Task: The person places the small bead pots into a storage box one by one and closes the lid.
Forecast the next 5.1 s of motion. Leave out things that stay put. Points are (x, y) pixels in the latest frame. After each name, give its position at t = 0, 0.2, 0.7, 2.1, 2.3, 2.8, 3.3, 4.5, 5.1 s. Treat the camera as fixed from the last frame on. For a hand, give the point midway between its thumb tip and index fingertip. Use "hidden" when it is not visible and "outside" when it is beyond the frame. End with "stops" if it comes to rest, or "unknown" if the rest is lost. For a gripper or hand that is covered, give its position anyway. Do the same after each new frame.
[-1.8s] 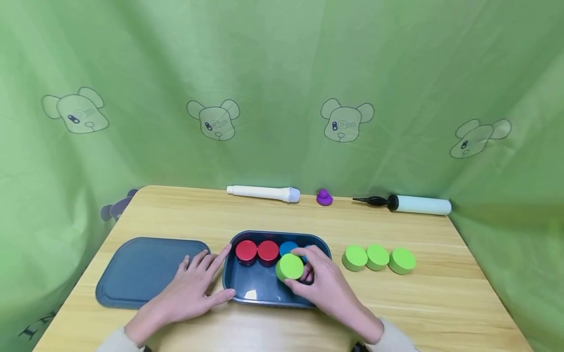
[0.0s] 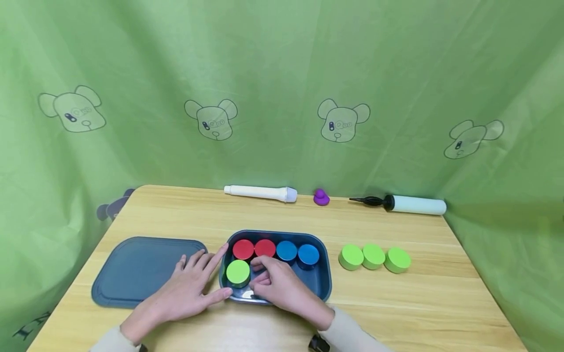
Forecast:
green bead pot: (397, 259) (397, 259) (397, 259) (397, 259) (397, 259) (399, 257) (394, 251) (328, 254) (287, 267)
right hand: (264, 274) (271, 270) (318, 257) (410, 253) (408, 254) (409, 256) (406, 249) (339, 254) (298, 265)

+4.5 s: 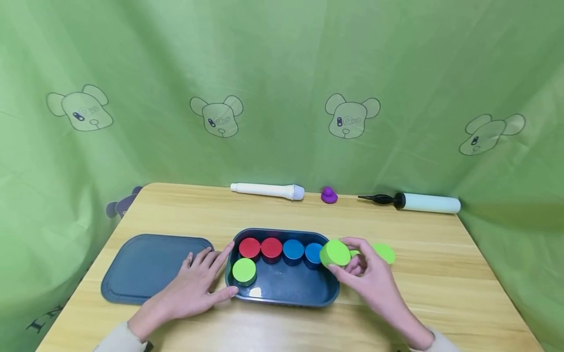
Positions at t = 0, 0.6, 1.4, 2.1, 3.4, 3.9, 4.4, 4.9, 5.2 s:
green bead pot: (336, 254) (293, 267) (277, 274) (267, 272) stops
right hand: (347, 254) (305, 265) (290, 274) (287, 271) (328, 261) (370, 252) (397, 251) (396, 253) (394, 254)

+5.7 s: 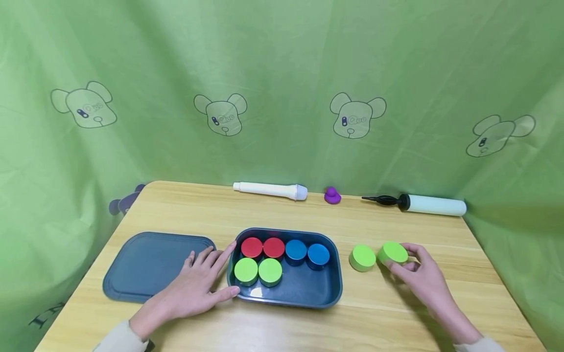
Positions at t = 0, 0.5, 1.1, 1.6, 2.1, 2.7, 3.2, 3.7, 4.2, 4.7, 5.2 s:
green bead pot: (393, 255) (380, 251) (341, 255) (313, 266) (299, 272) (296, 274) stops
right hand: (405, 252) (392, 249) (353, 254) (325, 265) (311, 272) (310, 278) (312, 276) (326, 267) (350, 254) (374, 249) (373, 253)

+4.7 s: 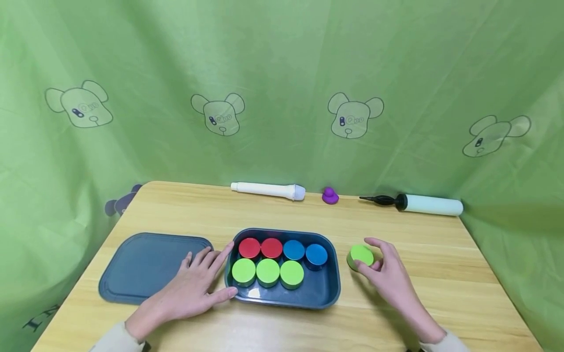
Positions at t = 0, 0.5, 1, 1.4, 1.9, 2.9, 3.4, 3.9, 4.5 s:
green bead pot: (360, 257) (360, 256) (358, 255) (359, 248) (340, 260) (318, 275) stops
right hand: (372, 249) (370, 253) (370, 253) (371, 246) (352, 257) (332, 279) (330, 284) (333, 277) (339, 266)

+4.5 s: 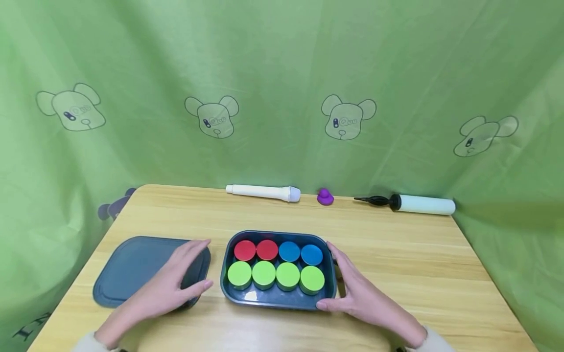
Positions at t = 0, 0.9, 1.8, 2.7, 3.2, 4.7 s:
dark blue box lid: (152, 272) (153, 273) (155, 271) (153, 262) (155, 245) (263, 245)
left hand: (225, 257) (138, 250) (131, 259) (120, 251) (121, 242) (225, 226)
right hand: (334, 266) (336, 267) (338, 267) (338, 267) (338, 267) (340, 233)

